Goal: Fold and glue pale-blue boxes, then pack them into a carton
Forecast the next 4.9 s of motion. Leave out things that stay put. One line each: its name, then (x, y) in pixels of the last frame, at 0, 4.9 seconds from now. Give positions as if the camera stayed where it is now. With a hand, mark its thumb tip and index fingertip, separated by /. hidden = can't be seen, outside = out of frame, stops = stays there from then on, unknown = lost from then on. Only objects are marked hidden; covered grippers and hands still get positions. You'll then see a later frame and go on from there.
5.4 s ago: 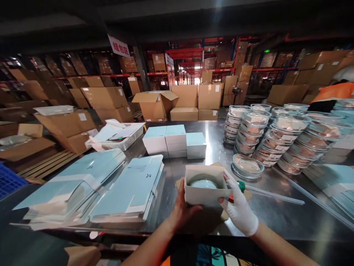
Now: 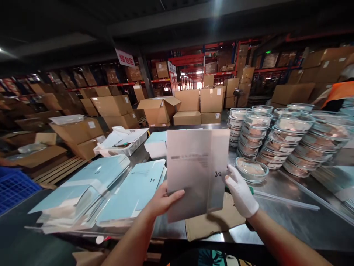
pale-blue box: (196, 174) (212, 200)
left hand: (185, 193)/(186, 186) (204, 187)/(201, 175)
right hand: (222, 172)/(217, 164) (244, 179)/(242, 181)

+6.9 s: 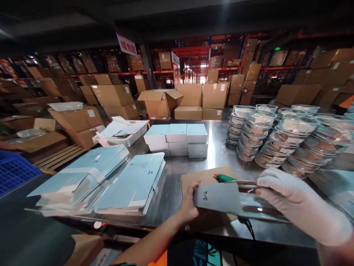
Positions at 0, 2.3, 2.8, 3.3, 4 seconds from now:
pale-blue box: (217, 201) (203, 185) (207, 188) (204, 187) (202, 188)
green hot glue gun: (227, 180) (266, 189) (250, 191) (240, 192) (244, 188)
left hand: (208, 210)/(199, 184) (199, 179)/(194, 170) (209, 185)/(202, 174) (195, 176)/(192, 170) (196, 188)/(194, 179)
right hand: (258, 185)/(257, 189) (239, 191)/(241, 193) unknown

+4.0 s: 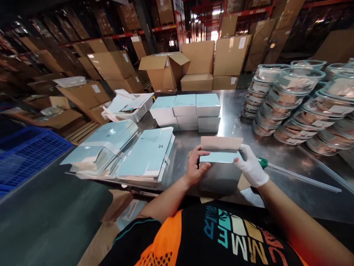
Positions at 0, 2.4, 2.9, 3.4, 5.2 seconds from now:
pale-blue box: (220, 166) (163, 98) stops
pale-blue box: (148, 152) (151, 153) (170, 151) (233, 163) (228, 158)
left hand: (210, 164)/(207, 155) (149, 145)/(141, 142) (162, 138)/(161, 142) (225, 162)/(207, 137) (226, 160)/(216, 146)
right hand: (229, 160)/(233, 149) (219, 189)/(210, 176) (217, 181)/(213, 162) (266, 185)/(236, 146) unknown

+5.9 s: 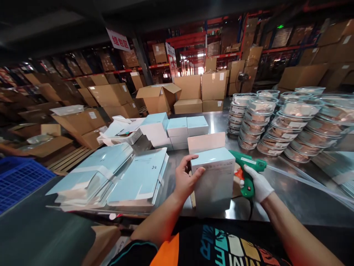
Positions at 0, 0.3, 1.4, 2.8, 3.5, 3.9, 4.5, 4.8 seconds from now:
pale-blue box: (212, 179) (215, 180) (217, 182) (201, 161) (204, 163) (207, 166) (224, 185) (221, 181)
green hot glue gun: (247, 167) (241, 180) stops
round glass lidded container: (261, 106) (261, 106) (261, 106) (254, 113) (275, 116) (292, 108) (229, 170) (220, 173)
left hand: (204, 167)/(198, 158) (204, 165)/(198, 157) (215, 182)/(218, 171) (194, 175)/(183, 165) (195, 180)/(185, 167) (197, 184)/(187, 169) (209, 201)/(201, 180) (209, 202)/(200, 178)

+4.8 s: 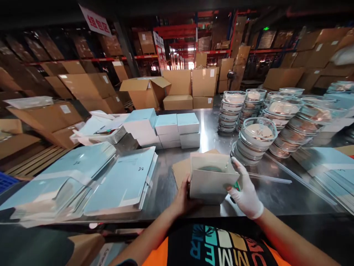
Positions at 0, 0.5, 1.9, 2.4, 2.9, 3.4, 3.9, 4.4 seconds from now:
pale-blue box: (212, 180) (205, 184) (205, 175) (200, 177) (196, 177) (198, 180) (195, 181) (206, 169)
green hot glue gun: (237, 185) hidden (217, 176) (237, 166) (227, 176) (227, 170) stops
left hand: (200, 201)/(191, 177) (201, 195)/(194, 181) (203, 181)/(196, 169) (196, 177)/(190, 166) (186, 172)/(183, 164) (188, 178)/(181, 169) (189, 182)/(193, 180) (193, 185)/(188, 173)
right hand: (228, 183)/(234, 157) (220, 174)/(221, 163) (218, 181)/(219, 186) (230, 174)/(227, 172) (231, 166)/(230, 172) (205, 174)/(207, 162) (208, 179)/(201, 177) (215, 167)/(216, 161)

